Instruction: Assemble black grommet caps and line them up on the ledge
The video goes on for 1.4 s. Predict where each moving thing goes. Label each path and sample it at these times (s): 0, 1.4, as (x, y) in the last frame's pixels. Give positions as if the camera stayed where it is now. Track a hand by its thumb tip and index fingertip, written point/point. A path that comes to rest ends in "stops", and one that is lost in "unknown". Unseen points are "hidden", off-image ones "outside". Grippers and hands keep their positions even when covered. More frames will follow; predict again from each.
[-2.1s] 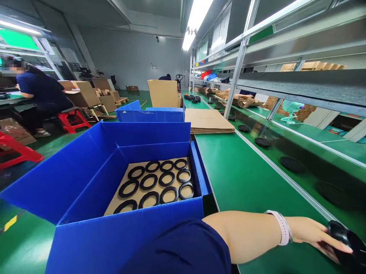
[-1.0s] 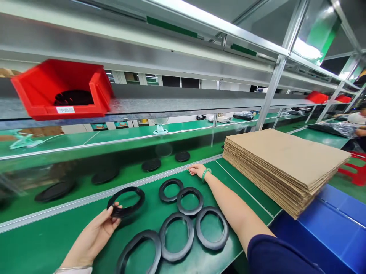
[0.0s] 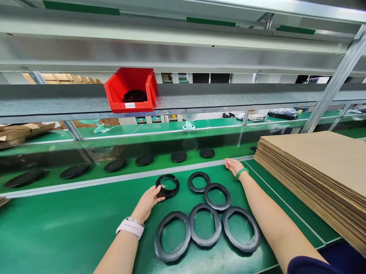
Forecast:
left hand: (163, 185)/(165, 187) (167, 194)/(173, 189)
right hand: (226, 159)/(226, 159) (228, 168)/(230, 163)

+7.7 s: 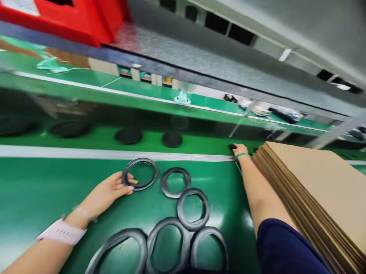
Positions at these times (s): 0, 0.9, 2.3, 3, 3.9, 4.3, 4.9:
black plastic cap ring: (140, 174) (146, 191) (151, 190) (150, 191) stops
black plastic cap insert: (233, 147) (142, 190) (151, 189) (151, 190) (150, 191) (151, 190) (149, 194)
left hand: (138, 184)/(133, 178) (149, 211)/(149, 196) (151, 212)/(145, 192) (151, 212)/(145, 192) (151, 212)/(143, 193) (151, 213)/(143, 191) (146, 209)/(142, 185)
right hand: (232, 144)/(233, 145) (153, 191)/(152, 190) (153, 196)/(154, 195) (153, 196)/(154, 195) (155, 195)/(148, 187) (154, 190)/(149, 187) (155, 184)/(159, 183)

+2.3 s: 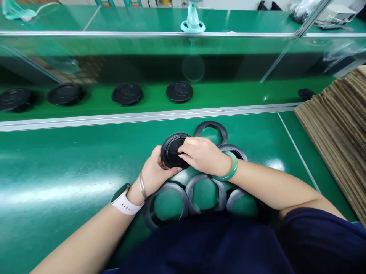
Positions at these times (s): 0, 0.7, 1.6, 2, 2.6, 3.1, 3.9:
left hand: (182, 169)/(171, 151) (182, 169)/(171, 152) (182, 169)/(170, 152) (182, 170)/(169, 150) (176, 167)/(167, 146) (172, 159)/(166, 146) (168, 156)/(164, 146)
right hand: (180, 155)/(181, 154) (180, 155)/(181, 154) (182, 154)/(173, 146) (180, 150)/(174, 147) (180, 144)/(184, 143) (177, 146)/(181, 142) (177, 158)/(181, 146)

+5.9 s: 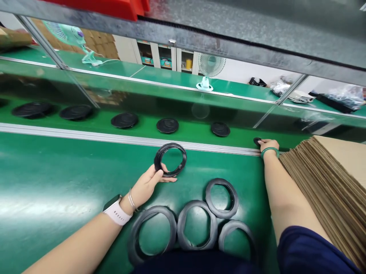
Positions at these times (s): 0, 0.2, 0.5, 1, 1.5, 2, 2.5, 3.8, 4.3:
black plastic cap ring: (170, 160) (170, 165) (173, 173) (173, 170) (174, 170) (175, 170) (177, 171) (179, 172) (179, 174)
black plastic cap insert: (259, 142) (255, 141) (220, 140) (169, 171) (173, 170) (175, 170) (178, 171) (180, 172) (180, 174)
left hand: (164, 168)/(168, 168) (164, 167)/(169, 169) (176, 189)/(168, 174) (176, 186)/(169, 171) (176, 185)/(168, 171) (177, 187)/(168, 172) (177, 188)/(169, 170) (175, 187)/(169, 170) (174, 179)/(170, 169)
right hand: (260, 141)/(261, 142) (258, 139)/(258, 140) (223, 135)/(222, 135) (175, 172)/(175, 170) (176, 173)/(177, 175) (175, 174)/(176, 172) (175, 175)/(176, 173) (179, 165)/(183, 163) (178, 166)/(184, 164)

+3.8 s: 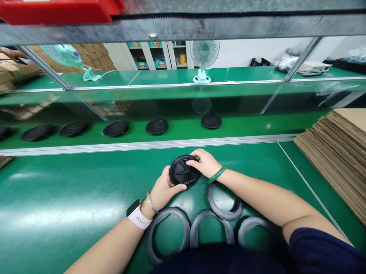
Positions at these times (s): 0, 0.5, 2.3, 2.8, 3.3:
black plastic cap ring: (185, 171) (185, 173) (242, 122) (246, 127) (250, 132)
black plastic cap insert: (185, 171) (185, 173) (242, 121) (246, 126) (250, 131)
left hand: (186, 185)/(178, 170) (183, 177)/(179, 168) (185, 178)/(185, 174) (183, 196)/(186, 181) (184, 210)/(190, 189)
right hand: (187, 163)/(190, 160) (186, 164)/(192, 162) (235, 131)/(237, 122) unknown

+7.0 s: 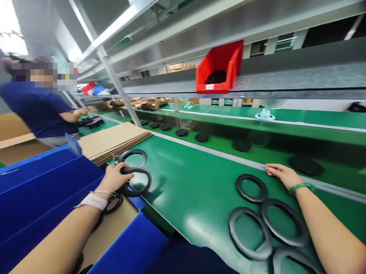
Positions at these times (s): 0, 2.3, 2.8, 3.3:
bunch of black plastic rings: (132, 172) (223, 172) stops
bunch of black plastic rings: hidden outside (127, 236) (180, 189)
left hand: (133, 174)/(130, 168) (93, 270)/(86, 271) unknown

